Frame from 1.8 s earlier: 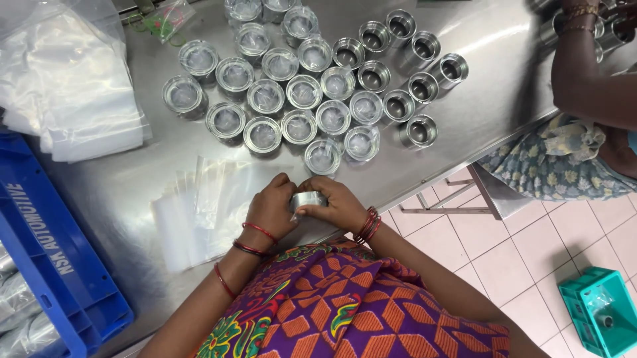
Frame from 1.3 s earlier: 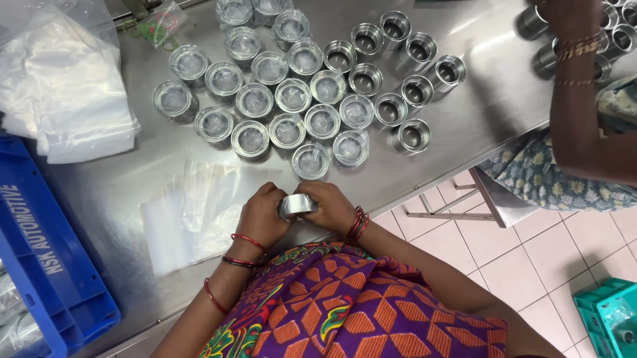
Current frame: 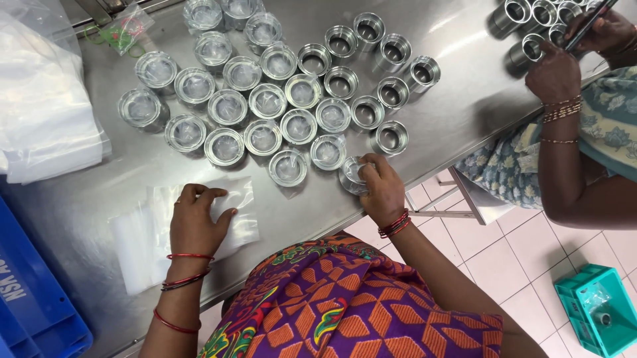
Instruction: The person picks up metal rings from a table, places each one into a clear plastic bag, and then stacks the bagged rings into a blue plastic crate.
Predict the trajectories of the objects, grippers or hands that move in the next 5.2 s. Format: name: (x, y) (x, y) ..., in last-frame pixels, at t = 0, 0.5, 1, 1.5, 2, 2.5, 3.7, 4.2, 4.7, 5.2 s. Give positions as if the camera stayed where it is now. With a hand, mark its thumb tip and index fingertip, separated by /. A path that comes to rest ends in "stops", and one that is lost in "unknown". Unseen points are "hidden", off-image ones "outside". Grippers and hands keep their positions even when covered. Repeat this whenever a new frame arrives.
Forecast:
shiny metal ring: (424, 72) (424, 72) (424, 72) (424, 72) (429, 72) (477, 117) (457, 97) (457, 89) (453, 89) (448, 90)
left hand: (233, 213)/(224, 194) (244, 214)/(233, 196) (246, 216)/(234, 197) (241, 217)/(229, 200) (240, 222)/(224, 205) (236, 223)/(219, 208) (233, 226)/(213, 210) (229, 226)/(210, 210) (234, 228)/(216, 215) (210, 191)/(195, 175)
right hand: (369, 185)/(363, 176) (370, 189)/(367, 173) (374, 194)/(368, 174) (429, 102)/(439, 93) (416, 86)/(437, 71) (479, 153)/(409, 108) (442, 121)/(437, 96) (444, 118)/(459, 90) (511, 102)/(452, 86) (444, 79)/(391, 74)

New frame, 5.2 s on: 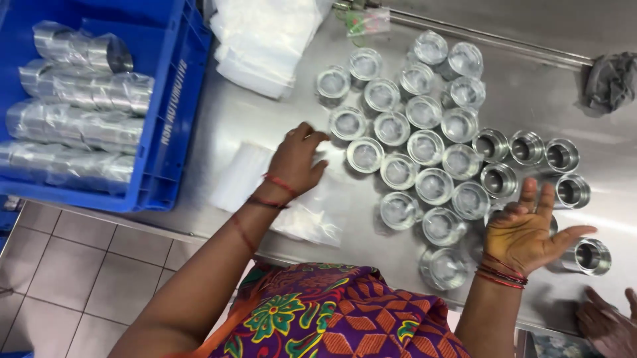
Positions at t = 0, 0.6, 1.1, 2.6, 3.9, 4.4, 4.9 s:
bagged metal ring: (382, 95) (418, 104) (422, 95) (272, 45) hidden hidden hidden
bagged metal ring: (347, 123) (360, 126) (366, 88) (205, 46) hidden hidden hidden
left hand: (325, 161)/(327, 141) (369, 161)/(378, 129) (365, 104)/(368, 62) (227, 86)/(221, 14) unknown
right hand: (600, 232)/(545, 190) (408, 123)/(427, 87) (402, 111)/(426, 79) (248, 71)/(265, 12) (136, 64)/(142, 36) (325, 188)/(324, 174) (529, 282)/(537, 271)

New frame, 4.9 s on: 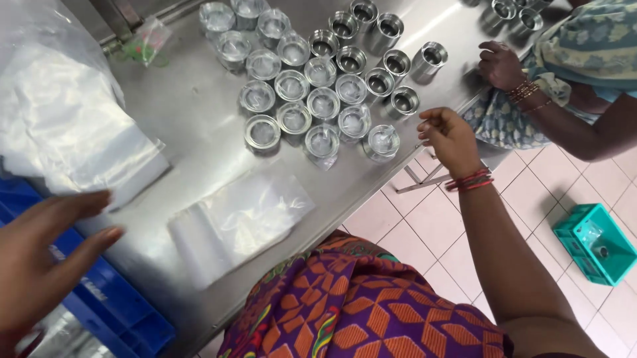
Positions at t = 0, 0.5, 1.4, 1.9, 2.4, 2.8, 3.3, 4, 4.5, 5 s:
bagged metal ring: (382, 141) (359, 157) (332, 196) (245, 175) outside outside hidden hidden hidden hidden
bagged metal ring: (263, 132) (243, 174) (206, 200) (178, 219) outside outside hidden hidden hidden hidden
bagged metal ring: (294, 117) (294, 117) (294, 117) (294, 117) (294, 117) (294, 117) (294, 117) (294, 117) (266, 163) (247, 147)
bagged metal ring: (323, 103) (323, 103) (323, 103) hidden hidden hidden hidden (289, 141) (302, 168) (284, 147)
left hand: (112, 234)/(98, 197) (256, 192)/(222, 149) (307, 213)/(300, 184) (177, 239)/(158, 213) outside outside outside (234, 180)/(227, 156) (279, 181)/(255, 141) (261, 173)/(245, 136)
right hand: (422, 134)/(419, 121) (344, 186)/(348, 147) (323, 219)/(312, 185) (209, 241)/(190, 192) outside outside outside (295, 156)/(299, 119) (302, 183)/(300, 145) (272, 169)/(264, 134)

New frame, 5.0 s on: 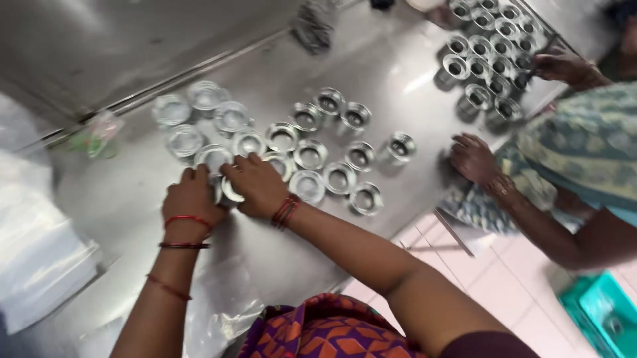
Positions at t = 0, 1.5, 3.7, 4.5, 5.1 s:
bagged metal ring: (211, 184) outside hidden hidden hidden
bagged metal ring: (235, 187) outside hidden hidden hidden
bagged metal ring: (307, 187) (307, 187) (307, 187) (272, 199) (201, 181)
left hand: (225, 210)/(207, 173) outside (9, 302)/outside (257, 168)/(243, 146) (205, 256)/(202, 246)
right hand: (236, 206)/(225, 171) outside (317, 193)/(307, 181) (286, 218)/(285, 201) (252, 156)/(234, 133)

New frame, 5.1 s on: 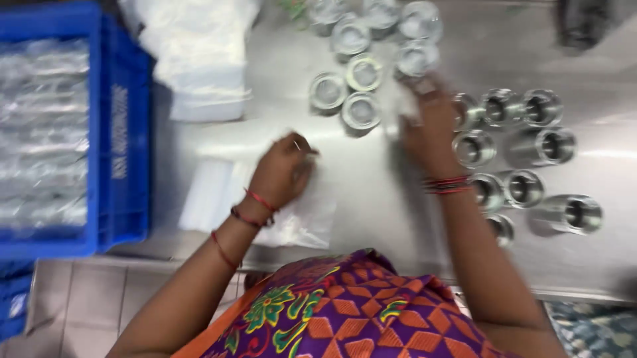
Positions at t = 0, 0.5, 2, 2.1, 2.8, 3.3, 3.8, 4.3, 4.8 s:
shiny metal ring: (461, 111) (389, 174) (381, 185) (394, 163) (373, 144) stops
shiny metal ring: (474, 148) (474, 148) (474, 148) (474, 148) (393, 191) (405, 207) (366, 203) (355, 207) (363, 195)
small clear plastic bag: hidden hidden hidden hidden hidden (315, 190) (333, 190) (352, 206) (364, 195)
left hand: (308, 167)/(312, 158) (328, 204)/(325, 202) (325, 200)/(326, 186) (308, 210)/(309, 202) (333, 208)/(334, 194) (330, 192)/(329, 191) (338, 193)/(337, 189) (350, 191)/(350, 187) (350, 199)/(351, 184)
right hand: (399, 121)/(406, 91) (388, 196)/(387, 155) (376, 195)/(381, 182) (393, 186)/(396, 168) (387, 209)/(392, 170) (441, 232)/(390, 181) (374, 208)/(384, 184) (341, 216)/(350, 174) (349, 213)/(359, 191)

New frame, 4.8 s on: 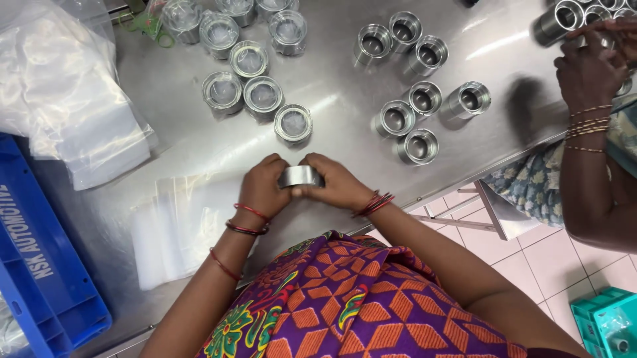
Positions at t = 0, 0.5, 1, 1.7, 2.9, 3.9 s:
shiny metal ring: (300, 177) (312, 100) stops
shiny metal ring: (374, 42) (378, 49) (333, 151) (282, 174) (319, 104) (307, 89)
shiny metal ring: (396, 118) (396, 118) (396, 118) (396, 118) (396, 118) (301, 189)
small clear plastic bag: (300, 177) (312, 100) stops
small clear plastic bag: hidden hidden (278, 196) (291, 204) (320, 104) (307, 89)
small clear plastic bag: hidden hidden hidden hidden (269, 207) (290, 189)
left hand: (295, 185)/(289, 170) (263, 216)/(262, 207) (280, 192)/(277, 188) (276, 189)/(275, 183) (274, 208)/(276, 200) (283, 193)/(282, 187)
right hand: (298, 199)/(298, 174) (366, 94)/(356, 46) (346, 163)/(333, 128) (280, 197)/(274, 151) (329, 128)/(323, 111) (311, 192)/(311, 163)

